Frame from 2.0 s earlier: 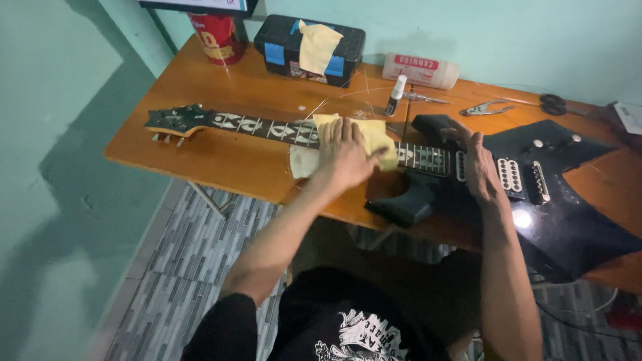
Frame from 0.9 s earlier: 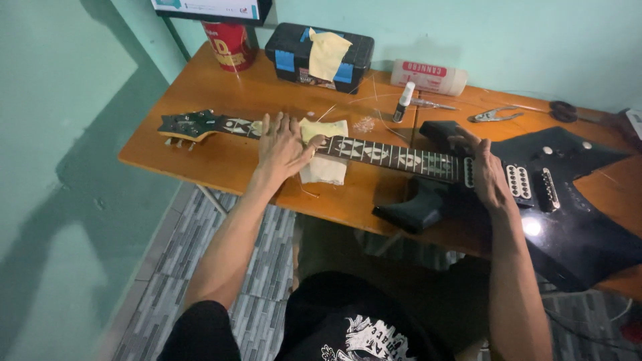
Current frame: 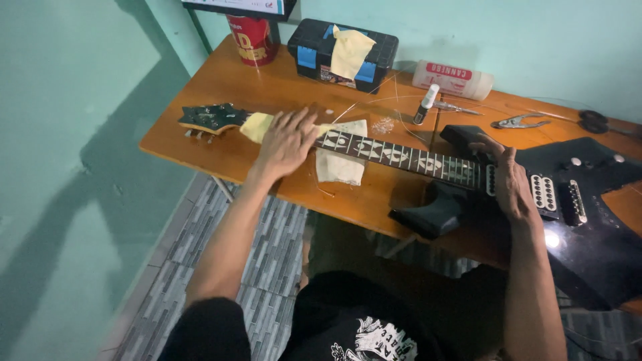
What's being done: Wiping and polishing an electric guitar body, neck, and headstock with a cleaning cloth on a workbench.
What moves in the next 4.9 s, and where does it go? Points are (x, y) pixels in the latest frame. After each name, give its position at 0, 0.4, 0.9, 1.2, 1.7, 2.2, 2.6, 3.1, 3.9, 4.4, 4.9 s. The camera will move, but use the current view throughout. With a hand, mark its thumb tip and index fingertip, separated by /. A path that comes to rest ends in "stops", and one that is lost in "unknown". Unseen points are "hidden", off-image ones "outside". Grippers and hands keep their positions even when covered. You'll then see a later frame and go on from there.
yellow cleaning cloth: (274, 128) (251, 122) (273, 130) (246, 136) (265, 128) (298, 137) (286, 132) (301, 136) (268, 129) (378, 154) (342, 149)
left hand: (318, 130)/(316, 109) (286, 123)/(272, 115) (312, 134)/(310, 131) (268, 107)/(247, 135) (305, 122)/(301, 133) (288, 130)/(296, 107) (281, 139)/(289, 132) (310, 144)/(330, 128) (261, 139)/(275, 110) (418, 172)/(402, 134) (392, 144)/(375, 115)
right hand: (516, 153)/(477, 134) (513, 153)/(473, 136) (509, 153)/(466, 143) (512, 150)/(470, 138) (515, 151)/(470, 139) (509, 151)/(470, 138) (506, 148)/(471, 137) (506, 149)/(471, 139) (497, 149)/(467, 141) stops

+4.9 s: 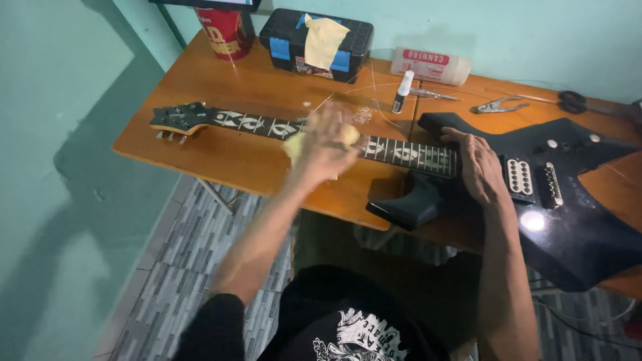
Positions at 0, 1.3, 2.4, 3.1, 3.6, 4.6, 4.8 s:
yellow cleaning cloth: (319, 143) (314, 132) (356, 139) (384, 163) (396, 163) (427, 141) (415, 162)
left hand: (368, 137)/(350, 108) (308, 134)/(308, 100) (412, 123)/(405, 94) (329, 109)/(352, 77) (262, 102)/(284, 85) (265, 106)/(290, 88) (271, 106)/(291, 88)
right hand: (474, 134)/(441, 134) (473, 135)/(443, 134) (475, 133)/(442, 133) (366, 179)/(379, 151) (384, 186)/(392, 155) (414, 133)/(415, 120) (416, 171)/(410, 146)

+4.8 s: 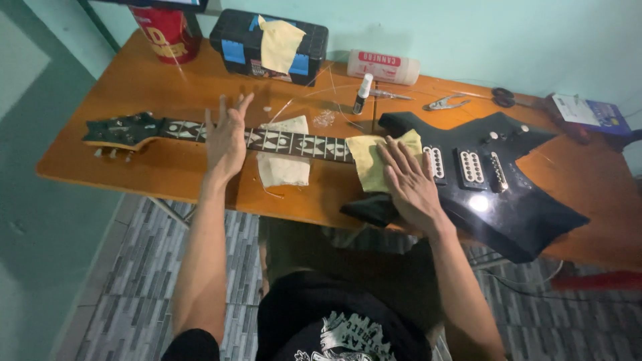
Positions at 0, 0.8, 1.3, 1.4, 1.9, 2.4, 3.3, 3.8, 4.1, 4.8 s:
yellow cleaning cloth: (382, 160) (384, 140) (379, 154) (378, 159) (371, 186) (371, 187) (336, 163) (332, 153) (214, 143) (246, 136)
left hand: (234, 112)/(252, 92) (230, 115)/(253, 95) (230, 114)/(252, 95) (229, 111)/(246, 90) (233, 114)/(253, 94) (230, 114)/(254, 94) (324, 175)/(337, 141) (318, 151)/(328, 142) (204, 152)/(189, 139) (237, 143)/(248, 131)
right hand: (385, 169)/(376, 145) (361, 154)/(362, 134) (362, 174)/(374, 148) (367, 190)/(372, 161) (374, 186)/(393, 163) (374, 186)/(391, 160) (344, 161)/(341, 130) (377, 174)/(396, 124) (497, 155)/(512, 141) (520, 135)/(521, 150)

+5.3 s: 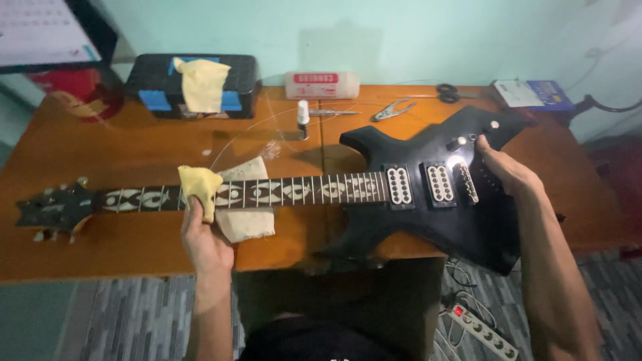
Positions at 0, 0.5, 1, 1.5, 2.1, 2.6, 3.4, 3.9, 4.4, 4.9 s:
black electric guitar: (375, 187) (441, 191) (478, 195) (475, 196) stops
yellow cleaning cloth: (200, 189) (268, 189) (323, 192) (335, 194) (331, 183) (336, 185) (344, 198) (324, 182) (301, 187) (301, 177)
left hand: (192, 199)/(200, 188) (257, 203)/(260, 194) (319, 206)/(328, 214) (331, 198)/(333, 214) (326, 190)/(323, 210) (332, 198)/(334, 200) (347, 221)/(346, 220) (299, 204)/(310, 174) (294, 192)/(298, 167) (327, 197)/(311, 148)
right hand: (479, 135)/(487, 150) (545, 144)/(534, 164) (539, 170)/(516, 178) unknown

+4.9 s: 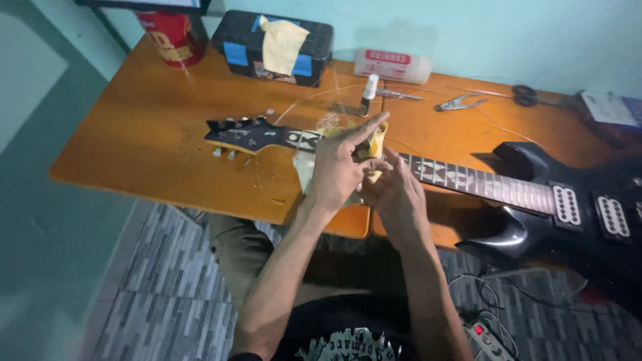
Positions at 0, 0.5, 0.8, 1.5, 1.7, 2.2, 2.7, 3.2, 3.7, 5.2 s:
black electric guitar: (539, 198) (539, 198) (539, 198) (539, 198) (539, 198) (539, 198) (539, 198) (538, 196) (520, 189) (516, 192)
yellow cleaning cloth: (367, 143) (376, 148) (364, 132) (358, 146) (375, 135) (376, 156) (392, 116) (268, 129) (240, 130) (229, 133)
left hand: (389, 168)/(386, 114) (383, 144)/(384, 120) (383, 159)/(390, 131) (381, 159)/(386, 139) (364, 150)/(364, 135) (336, 136)/(337, 123) (197, 139)/(197, 131) (207, 135)/(208, 125) (194, 137)/(194, 121) (180, 134)/(193, 119)
right hand: (400, 160)/(383, 146) (394, 144)/(368, 143) (386, 147)/(366, 144) (400, 145)/(375, 162) (422, 145)/(400, 140) (395, 147)/(382, 150) (364, 120)/(360, 129) (277, 150)/(301, 145) (238, 139)/(217, 111) (227, 130)/(223, 119)

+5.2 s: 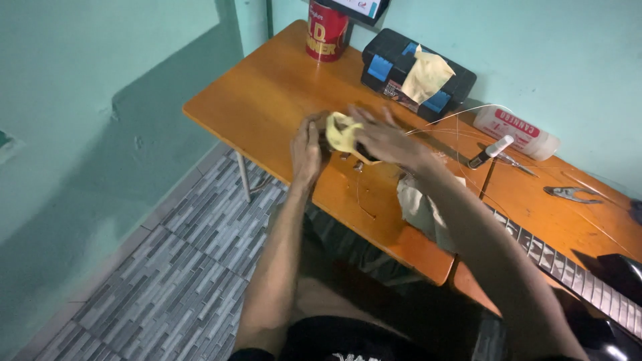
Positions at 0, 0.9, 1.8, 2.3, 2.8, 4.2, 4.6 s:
black electric guitar: (627, 313) (607, 300) (601, 292) (606, 295) (621, 308) (637, 321) (638, 319)
yellow cleaning cloth: (347, 135) (348, 142) (372, 150) (349, 138) (368, 132) (385, 154) (385, 149)
right hand: (351, 133)/(344, 121) (348, 149)/(348, 120) (397, 171)/(381, 150) (347, 143)/(345, 138) (348, 149)/(355, 117) (363, 174)/(377, 148) (373, 169)/(383, 143)

